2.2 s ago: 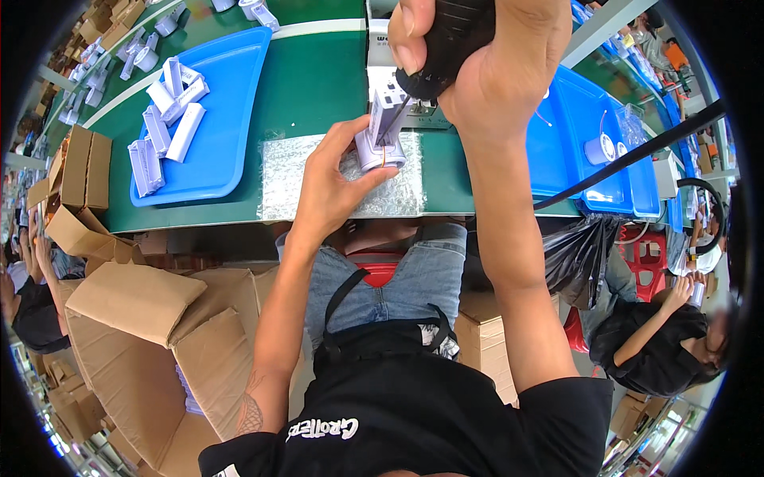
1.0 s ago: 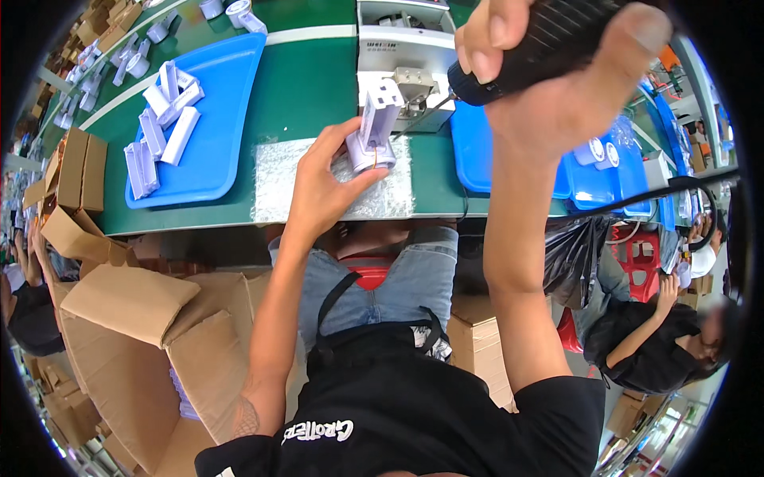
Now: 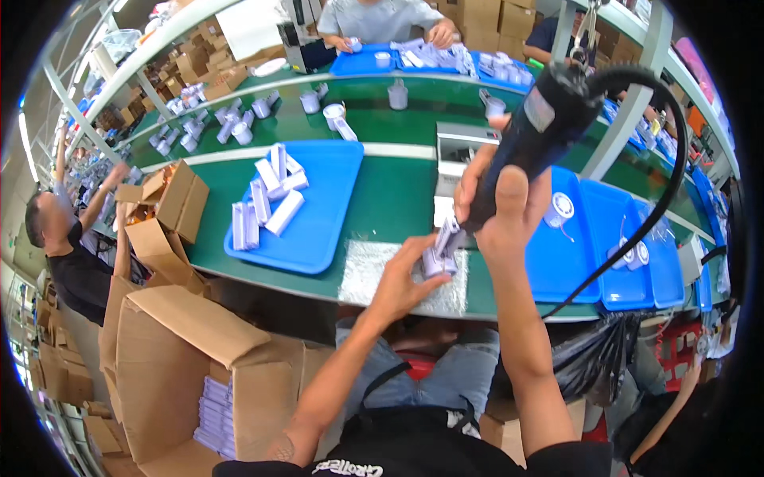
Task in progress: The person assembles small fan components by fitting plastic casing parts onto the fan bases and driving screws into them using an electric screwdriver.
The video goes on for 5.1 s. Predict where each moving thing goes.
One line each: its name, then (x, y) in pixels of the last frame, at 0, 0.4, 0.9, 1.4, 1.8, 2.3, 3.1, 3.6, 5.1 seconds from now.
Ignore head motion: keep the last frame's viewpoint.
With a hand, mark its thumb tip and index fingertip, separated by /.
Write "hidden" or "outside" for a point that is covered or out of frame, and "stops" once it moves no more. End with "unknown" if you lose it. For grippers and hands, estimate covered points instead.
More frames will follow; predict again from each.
black electric screwdriver: (525, 143) (548, 188) (559, 192) (540, 175) (541, 172) (533, 173) (515, 182) (583, 217) (553, 157)
lilac fan with handle attached: (442, 250) (372, 153) (401, 119) (389, 121) stops
left hand: (446, 279)/(437, 238) (399, 175)/(378, 153) (397, 108)/(385, 116) (416, 235)/(412, 218) (420, 257)/(419, 242) (421, 260)/(420, 246) (432, 341)/(425, 350) (443, 319)/(443, 304) outside/(466, 468)
right hand: (517, 175)/(496, 119) (532, 241)/(516, 202) (457, 274)/(452, 262) (449, 273)/(449, 254) (449, 272)/(451, 254) (444, 278)/(448, 257) (445, 280)/(445, 261) (461, 284)/(459, 268) (468, 254)/(459, 259)

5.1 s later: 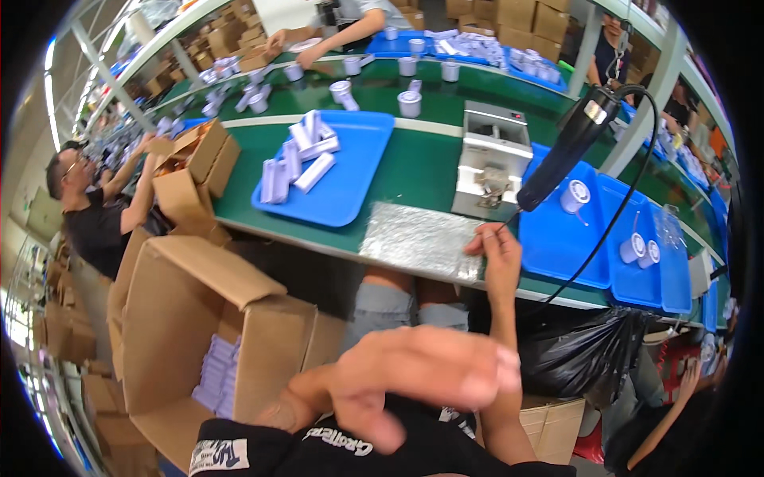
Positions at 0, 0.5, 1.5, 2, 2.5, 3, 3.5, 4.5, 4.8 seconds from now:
left hand: (398, 441)/(478, 396) outside (263, 225)/(405, 104) (424, 107)/(479, 45) (236, 129)/(302, 49) (471, 204)/(473, 184) (441, 234)/(444, 230) (444, 236)/(447, 235) (443, 238)/(446, 236)
right hand: (486, 229)/(477, 233) (487, 232)/(479, 234) (476, 240)/(470, 242) (481, 240)/(474, 238) (480, 242)/(473, 239) (481, 245)/(494, 217) (474, 273)/(496, 242) (620, 251)/(636, 243) (622, 241)/(638, 235)

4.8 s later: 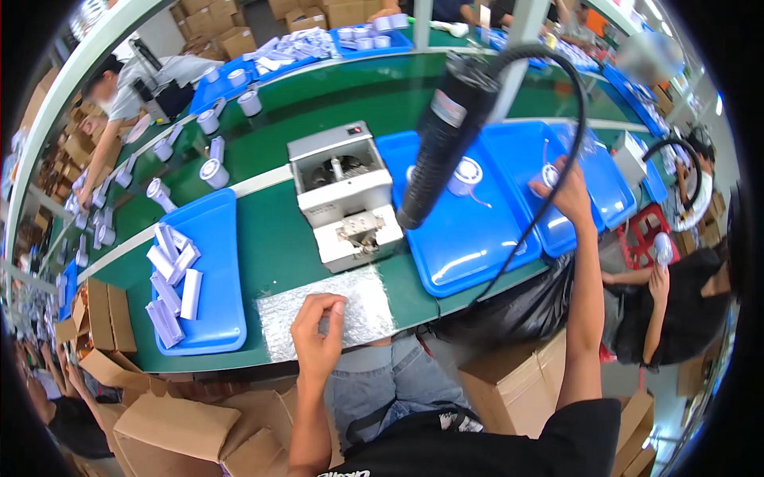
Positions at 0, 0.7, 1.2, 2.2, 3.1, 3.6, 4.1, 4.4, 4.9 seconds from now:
round lilac fan base: (549, 178) (484, 200) (516, 206) (386, 286) (370, 312) (380, 286) (377, 292) (380, 299) (372, 300)
lilac fan handle casing: (191, 293) (191, 293) (191, 293) (191, 293) (191, 293) (182, 285) (310, 288) (322, 290) (352, 281)
left hand: (340, 305)/(342, 300) (342, 303)/(344, 299) (344, 306)/(346, 302) (334, 292)/(338, 289) (217, 297)/(213, 292) (198, 276)/(181, 267) (326, 291)/(313, 269) (321, 299)/(325, 273) (327, 291)/(346, 264)
right hand: (537, 186)/(553, 169) (480, 226)/(478, 188) (501, 218)/(517, 186) (362, 296)/(372, 271) (358, 288)/(352, 283) (356, 281)/(354, 275) (370, 270)/(367, 263) (357, 286)/(354, 279) (357, 291)/(352, 256)

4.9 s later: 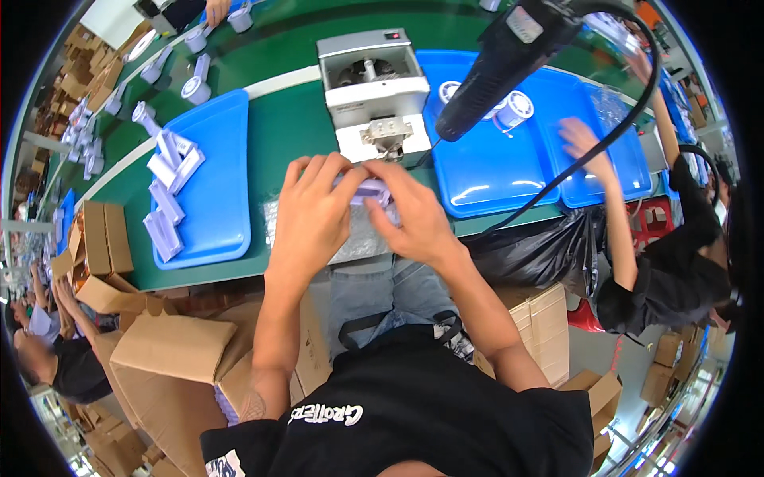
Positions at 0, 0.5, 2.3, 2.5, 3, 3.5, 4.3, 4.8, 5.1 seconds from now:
black electric screwdriver: (501, 62) (501, 62) (501, 62) (501, 62) (501, 62) (501, 62) (501, 62) (537, 63) (515, 106)
round lilac fan base: (388, 212) (369, 226) (380, 222) (379, 222) (377, 219) (377, 224) (359, 228) (374, 218) (358, 217)
lilac fan handle casing: (368, 191) (383, 182) (409, 207) (407, 213) (409, 221) (406, 212) (361, 210) (378, 194) (355, 188)
left hand: (338, 200)/(363, 173) (382, 231)/(356, 183) (400, 238)/(392, 192) (398, 238)/(392, 193) (395, 237)/(391, 190) (396, 238)/(389, 196) (371, 236)/(360, 195) (381, 234)/(358, 193) (363, 224)/(348, 183)
right hand: (371, 203)/(370, 165) (379, 196)/(375, 179) (407, 214)/(403, 193) (406, 221)/(402, 195) (405, 225)/(402, 202) (400, 216)/(398, 198) (419, 220)/(430, 218) (469, 107)/(485, 61) (513, 145)/(460, 85)

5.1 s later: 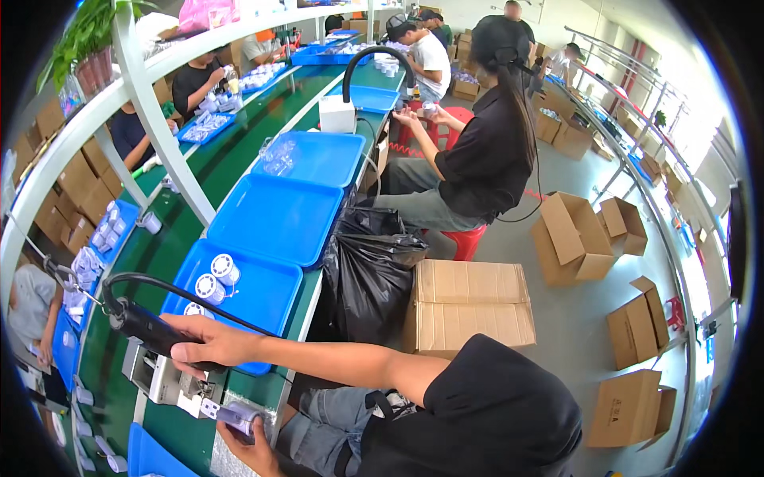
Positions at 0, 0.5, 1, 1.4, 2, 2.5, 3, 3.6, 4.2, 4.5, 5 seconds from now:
black electric screwdriver: (161, 334) (157, 345) (162, 354) (138, 403) (143, 411) (158, 432) (158, 435) (138, 407) (141, 412) (146, 408) (155, 433)
round lilac fan base: (247, 422) (253, 423) (232, 430) (233, 420) (233, 416) (233, 416) (232, 417) (232, 413) stops
lilac fan handle casing: (223, 413) (241, 404) (214, 413) (212, 408) (212, 403) (212, 402) (214, 403) (211, 405) (212, 405) (212, 402) (216, 399)
right hand: (171, 359)/(149, 350) (174, 367)/(151, 347) (169, 346)/(144, 324) (94, 362)/(90, 354) (99, 374)/(94, 361) (124, 409)/(105, 369) (132, 416)/(116, 380) (91, 375)/(82, 355) (100, 382)/(86, 356) (108, 373)/(95, 348) (123, 415)/(106, 371)

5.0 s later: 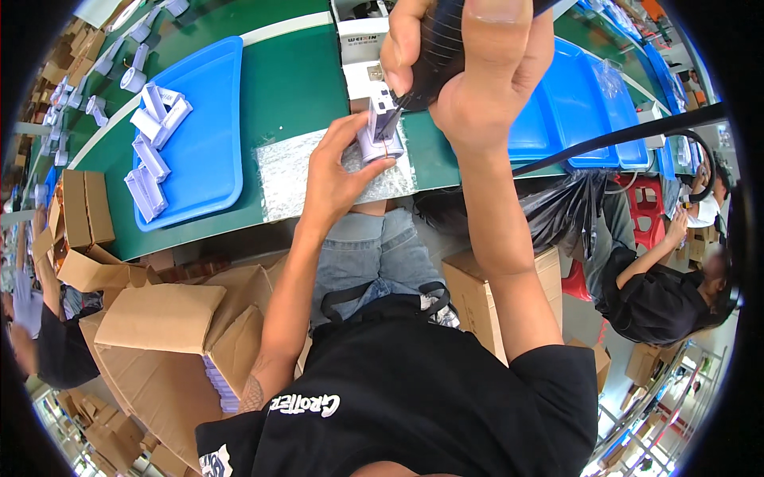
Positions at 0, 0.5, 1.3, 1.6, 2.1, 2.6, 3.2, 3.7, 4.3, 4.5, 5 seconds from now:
black electric screwdriver: (439, 50) (420, 54) (428, 16) (497, 36) (456, 41) (454, 36) (449, 32) outside (526, 48) (525, 49) (521, 29)
round lilac fan base: (380, 145) (381, 145) (381, 140) (384, 141) (381, 142) (381, 143) (377, 144) (382, 145) (290, 2) outside outside
lilac fan handle casing: (382, 114) (383, 120) (380, 108) (385, 110) (382, 109) (383, 113) (378, 113) (385, 116) outside outside outside
left hand: (390, 164)/(370, 121) (392, 165)/(373, 121) (386, 164)/(369, 119) (388, 162)/(369, 117) (389, 158)/(367, 116) (389, 159)/(371, 116) (386, 159)/(370, 118) (395, 162)/(374, 117) outside outside (199, 89)/(192, 86)
right hand: outside (409, 10)/outside outside unknown

